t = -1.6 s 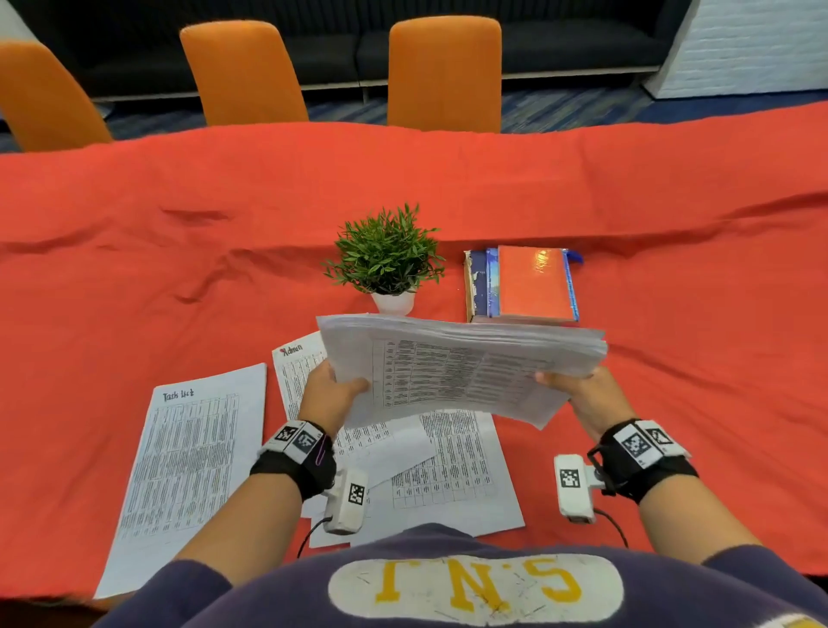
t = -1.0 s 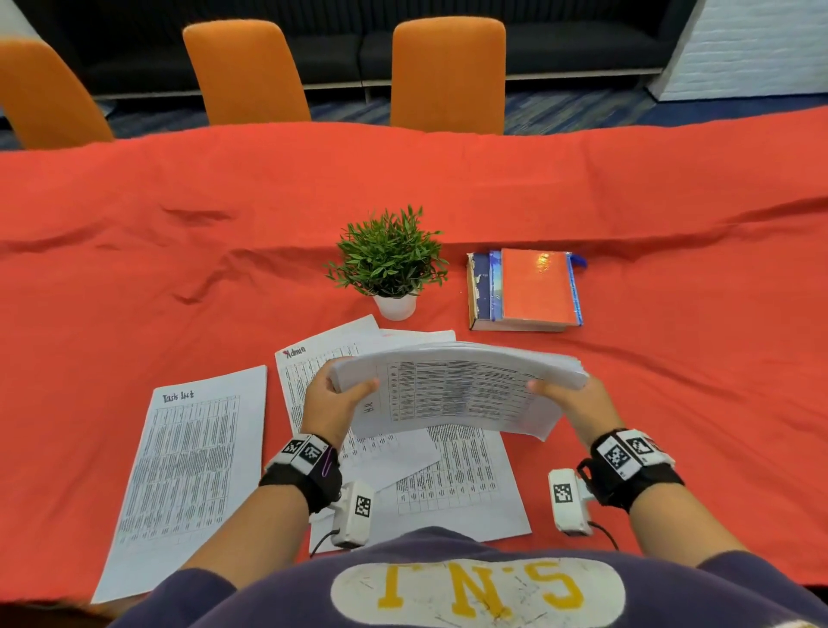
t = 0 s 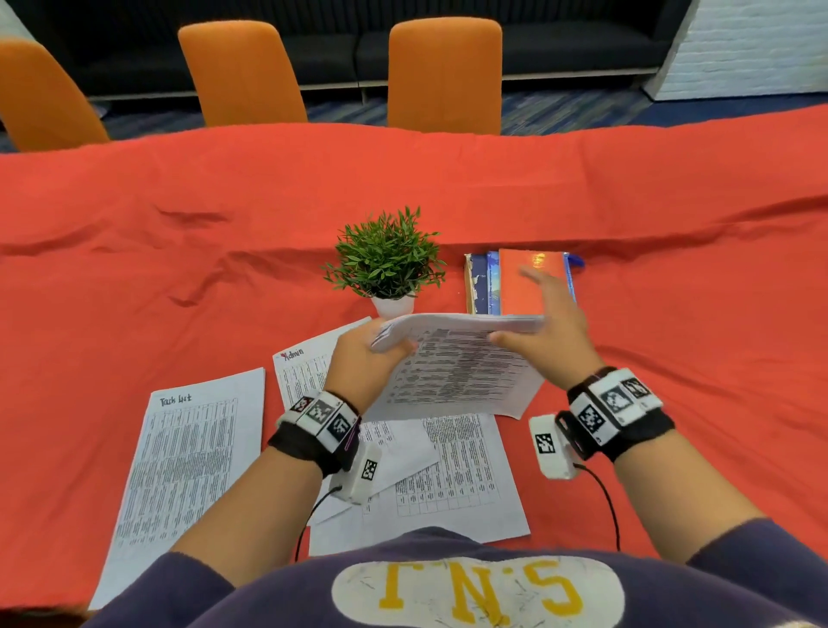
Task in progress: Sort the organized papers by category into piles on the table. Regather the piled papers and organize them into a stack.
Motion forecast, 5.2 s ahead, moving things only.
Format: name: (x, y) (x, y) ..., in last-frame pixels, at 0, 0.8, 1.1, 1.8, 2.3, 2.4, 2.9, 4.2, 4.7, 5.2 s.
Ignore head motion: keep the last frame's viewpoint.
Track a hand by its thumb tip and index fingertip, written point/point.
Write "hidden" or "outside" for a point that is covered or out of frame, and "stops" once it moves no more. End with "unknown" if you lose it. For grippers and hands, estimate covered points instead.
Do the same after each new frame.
paper stack headed H.R: (455, 365) (428, 342) (421, 359) (256, 367) (182, 472) (183, 475) (191, 472) stops
printed sheet headed Admin with red mark: (308, 373) (308, 373) (308, 373) (308, 373) (308, 373) (308, 373) (268, 410) (509, 397) (511, 402) (541, 380)
printed sheets headed Admin: (459, 477) (459, 477) (459, 477) (459, 477) (459, 477) (459, 477) (459, 477) (459, 477) (416, 434) (397, 369)
left hand: (414, 340)/(415, 333) (374, 320)/(368, 309) (357, 358)/(360, 347) (198, 383)/(203, 377) (127, 487)/(132, 477) (130, 491)/(133, 483) (145, 482)/(131, 458) (356, 438)/(343, 420) (386, 432)/(361, 414) (340, 361)/(345, 353)
right hand: (490, 335)/(517, 270) (471, 349)/(471, 334) (459, 376)/(458, 362) (323, 371)/(322, 366) (247, 462)/(253, 458) (249, 466)/(254, 460) (368, 408)/(397, 383) (550, 405)/(560, 407) (554, 408)/(552, 403) (585, 391)/(583, 382)

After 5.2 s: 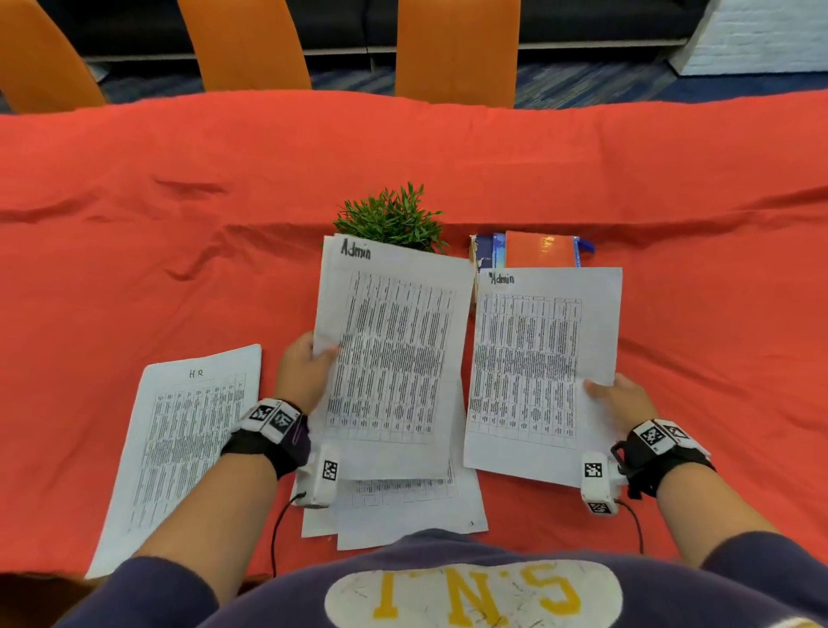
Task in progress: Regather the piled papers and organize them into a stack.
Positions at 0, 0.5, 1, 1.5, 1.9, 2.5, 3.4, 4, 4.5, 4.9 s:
printed sheet headed Admin with red mark: (541, 373) (512, 280) hidden hidden hidden hidden hidden hidden hidden hidden
printed sheets headed Admin: (391, 356) (450, 392) (475, 401) (478, 405) (479, 409) (535, 380) hidden hidden hidden hidden
printed sheets headed Task list: hidden hidden (379, 419) (383, 415) (389, 411) (365, 356) (464, 408) (472, 412) (474, 418) (476, 421)
left hand: (335, 344)/(340, 336) (391, 368)/(388, 365) (367, 415)/(338, 402) (365, 411)/(365, 416) (370, 408)/(354, 391) (310, 338)/(312, 330) (369, 418)/(350, 399) (333, 423)/(331, 420) (339, 407)/(328, 408) (348, 397)/(336, 422)
right hand: (587, 383)/(585, 373) (521, 355)/(497, 371) (520, 407)/(519, 396) (525, 412)/(525, 402) (524, 417)/(524, 405) (581, 393)/(578, 378) (505, 405)/(505, 390) (516, 415)/(517, 401) (520, 418)/(521, 403) (520, 421)/(523, 407)

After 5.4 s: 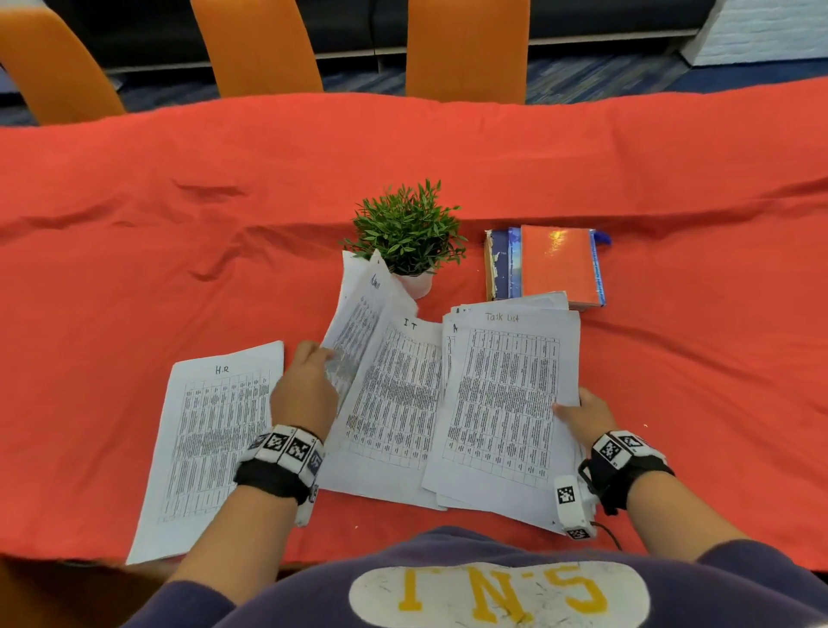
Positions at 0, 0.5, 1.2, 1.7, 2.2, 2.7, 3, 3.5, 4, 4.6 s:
printed sheets headed Task list: (505, 408) (525, 389) hidden hidden hidden hidden hidden hidden hidden hidden
printed sheets headed Admin: (360, 324) (414, 321) (477, 408) (486, 417) (491, 421) (514, 413) (565, 383) hidden hidden hidden
papers headed I.T: (395, 408) (395, 408) (395, 408) (394, 392) (398, 393) (452, 324) (492, 366) (525, 389) (533, 309) (519, 313)
left hand: (308, 381)/(330, 355) (322, 319)/(342, 298) (412, 406)/(416, 405) (377, 405)/(364, 385) (358, 385)/(358, 389) (371, 323)/(370, 328) (405, 369)/(407, 373) (445, 390)/(441, 379) (440, 336)/(427, 305) (425, 310)/(415, 281)
right hand: (555, 406)/(556, 393) (560, 397)/(559, 383) (550, 409)/(532, 398) (535, 418)/(535, 401) (542, 420)/(545, 405) (567, 420)/(570, 405) (558, 418)/(554, 401) (551, 378)/(543, 380) (545, 336)/(547, 310) (537, 318)/(548, 292)

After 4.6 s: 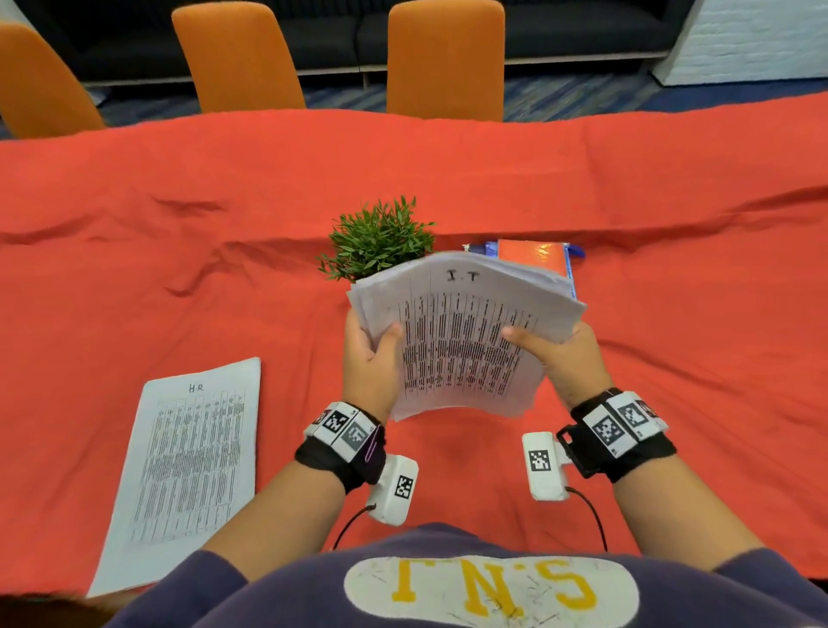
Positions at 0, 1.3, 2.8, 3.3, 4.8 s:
papers headed I.T: (462, 337) (484, 336) (462, 380) (459, 371) (440, 364)
left hand: (396, 327)/(385, 298) (375, 349)/(370, 324) (389, 390)/(377, 370) (399, 358)/(398, 352) (374, 376)/(382, 361)
right hand: (506, 333)/(515, 308) (563, 357)/(562, 335) (529, 391)/(537, 371) (537, 339)/(583, 284) (471, 391)/(470, 368)

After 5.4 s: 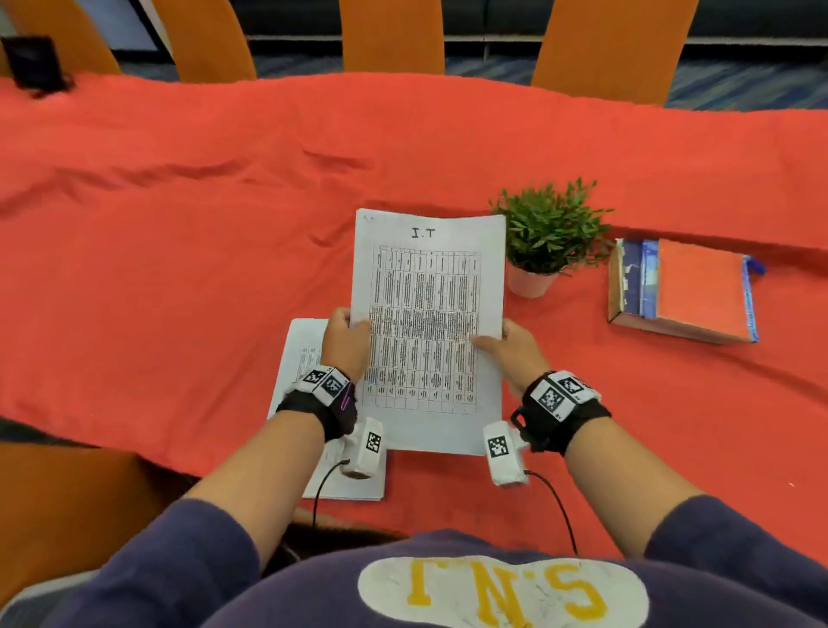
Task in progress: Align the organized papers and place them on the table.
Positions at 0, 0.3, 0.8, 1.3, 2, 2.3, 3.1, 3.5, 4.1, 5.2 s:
papers headed I.T: (427, 330) (335, 385) (332, 403) (363, 395) (652, 359) (676, 371) (659, 330) (667, 269) (657, 373) (657, 375)
left hand: (363, 317)/(364, 318) (281, 372)/(283, 369) (284, 388)/(280, 389) (322, 376)/(319, 375) (578, 351)/(589, 332) (611, 350)/(610, 314) (615, 311)/(614, 293) (609, 282)/(593, 264) (564, 352)/(560, 332) (589, 352)/(589, 338)
right hand: (471, 339)/(471, 329) (382, 386)/(389, 384) (373, 396)/(388, 392) (401, 391)/(403, 388) (681, 391)/(691, 371) (710, 386)/(727, 359) (721, 423)/(695, 399) (737, 358)/(726, 330) (779, 397)/(754, 369) (760, 375)/outside

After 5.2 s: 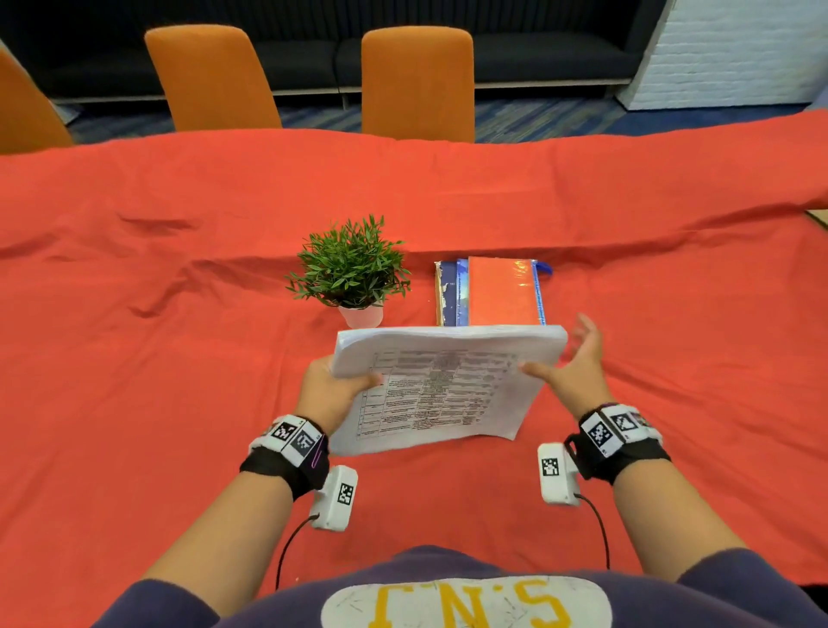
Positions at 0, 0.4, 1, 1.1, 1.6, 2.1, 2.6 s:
papers headed I.T: (442, 386) (449, 346) (462, 371) (456, 386) (459, 339) (457, 368) (455, 368)
left hand: (379, 379)/(375, 366) (404, 327)/(396, 319) (401, 355)/(396, 334) (399, 371)/(391, 351) (404, 342)/(399, 328) (392, 381)/(396, 372) (384, 371)/(390, 371)
right hand: (520, 367)/(565, 320) (487, 334)/(498, 333) (493, 379)/(496, 362) (487, 395)/(490, 379) (493, 358)/(493, 342) (489, 388)/(492, 371) (503, 383)/(498, 367)

